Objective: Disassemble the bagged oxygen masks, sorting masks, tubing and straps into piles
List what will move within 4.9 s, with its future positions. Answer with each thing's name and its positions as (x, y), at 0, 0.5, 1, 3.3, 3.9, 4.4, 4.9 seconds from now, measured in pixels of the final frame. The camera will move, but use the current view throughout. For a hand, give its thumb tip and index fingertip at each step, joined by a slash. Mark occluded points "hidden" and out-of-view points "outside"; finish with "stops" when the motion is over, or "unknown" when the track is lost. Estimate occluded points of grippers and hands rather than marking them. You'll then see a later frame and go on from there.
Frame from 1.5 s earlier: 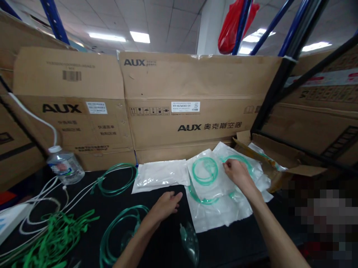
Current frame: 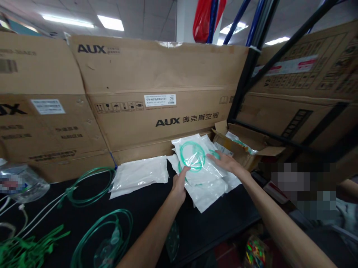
stack of bagged oxygen masks: (202, 170) (198, 158) (201, 160) (209, 168) (208, 167) (209, 166) (207, 171)
left hand: (189, 165)/(190, 166) (184, 150)/(186, 150) (185, 148)/(187, 149) (199, 148)/(200, 149) (187, 187)/(183, 185) (191, 175)/(187, 172) (153, 189)/(156, 183)
right hand: (212, 157)/(214, 153) (222, 161)/(224, 158) (231, 174)/(231, 175) (212, 202)/(212, 197) (206, 179)/(209, 178) (201, 193)/(199, 182) (186, 226)/(172, 222)

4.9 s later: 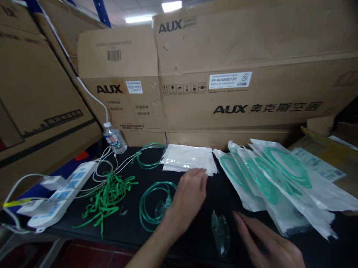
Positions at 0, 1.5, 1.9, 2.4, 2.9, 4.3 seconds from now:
clear green oxygen mask: (162, 209) (162, 209) (165, 215) (169, 212) (169, 215) (177, 218)
clear green oxygen mask: (220, 233) (218, 227) (214, 212) (205, 224) (208, 218) (222, 216)
coil of green tubing: (158, 205) (158, 205) (159, 202) (162, 198) (162, 197) (162, 194)
metal nose clip: hidden (163, 221) (167, 222) (172, 220) (173, 222) hidden
left hand: (204, 176)/(206, 171) (156, 225)/(150, 205) (166, 212)/(164, 203) (169, 214)/(167, 204) (169, 215)/(166, 204) (178, 193)/(181, 204)
right hand: (243, 232)/(224, 218) (223, 251)/(212, 238) (219, 227)/(224, 210) (220, 230)/(224, 220) (206, 229)/(202, 207) (172, 207)/(172, 210)

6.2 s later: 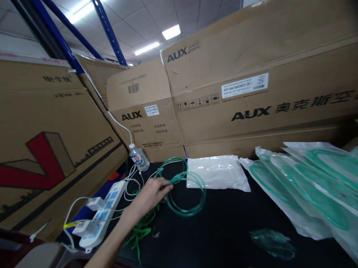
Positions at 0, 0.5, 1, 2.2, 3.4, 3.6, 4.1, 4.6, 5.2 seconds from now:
clear green oxygen mask: hidden hidden outside outside (238, 257) (237, 258) (241, 264) (243, 266) (237, 262)
coil of green tubing: (186, 194) (172, 171) (173, 170) stops
metal nose clip: hidden hidden hidden outside (224, 250) (224, 252) (225, 256) (226, 261) (221, 249)
left hand: (173, 186)/(170, 196) (162, 171)/(161, 170) (180, 182)/(179, 175) (213, 261)/outside (221, 253)/(226, 246) (222, 251)/(226, 244) (224, 253)/(229, 249) (226, 257)/(229, 254) (219, 246)/(220, 240)

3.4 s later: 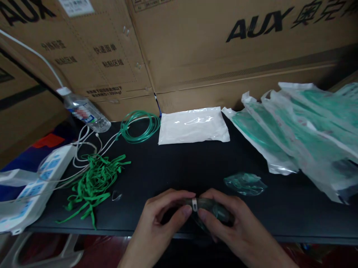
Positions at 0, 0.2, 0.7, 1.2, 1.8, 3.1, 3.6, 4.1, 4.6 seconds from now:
clear green oxygen mask: (210, 209) (208, 210) (212, 214) (214, 216) (208, 213) (210, 217) (205, 219) (207, 220) (207, 210)
metal nose clip: (195, 205) (194, 206) (194, 210) (196, 214) (191, 204) (194, 212) (191, 219) (192, 217) (190, 208)
left hand: (191, 209)/(197, 201) (192, 207)/(197, 199) (194, 207)/(200, 203) (196, 211)/(200, 207) (189, 201)/(191, 196) (193, 205)/(197, 203) (191, 210)/(197, 211) (193, 211)/(200, 212) (195, 218)/(195, 202)
right hand: (195, 213)/(197, 224) (196, 214)/(197, 218) (195, 214)/(199, 224) (196, 213)/(202, 228) (205, 220)/(191, 213) (203, 216)/(197, 201) (205, 219)/(195, 213) (207, 216)/(196, 218) (205, 212)/(199, 205)

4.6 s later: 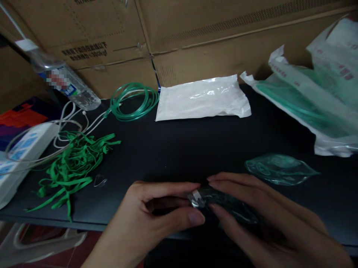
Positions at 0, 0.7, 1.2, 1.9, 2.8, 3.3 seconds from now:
clear green oxygen mask: (224, 203) (218, 204) (213, 199) (217, 208) (214, 207) (218, 204)
metal nose clip: (196, 198) (192, 197) (193, 197) (194, 197) (193, 203) (193, 187)
left hand: (204, 213)/(205, 190) (200, 208)/(198, 193) (188, 204)/(187, 189) (189, 202)/(200, 198) (198, 213)/(203, 192) (189, 193)/(193, 190)
right hand: (220, 205)/(212, 195) (234, 215)/(210, 222) (213, 210)/(209, 174) (222, 211)/(205, 200) (216, 208)/(205, 197) (219, 202)/(208, 193)

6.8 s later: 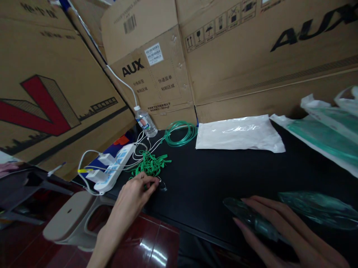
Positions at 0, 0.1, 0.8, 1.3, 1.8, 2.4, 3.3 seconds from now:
clear green oxygen mask: hidden (250, 218) (249, 214) (253, 211) (247, 207) (219, 189) (209, 193)
clear green oxygen mask: (319, 208) (319, 208) (319, 208) (319, 208) (319, 208) (276, 200) (251, 158)
metal nose clip: (159, 179) (160, 181) (161, 184) stops
left hand: (156, 182)/(159, 183) (157, 182)/(160, 185) (165, 188)/(160, 188) (244, 203)/(251, 206) (241, 200)/(242, 208) (222, 195)/(207, 187) (211, 204)/(207, 186)

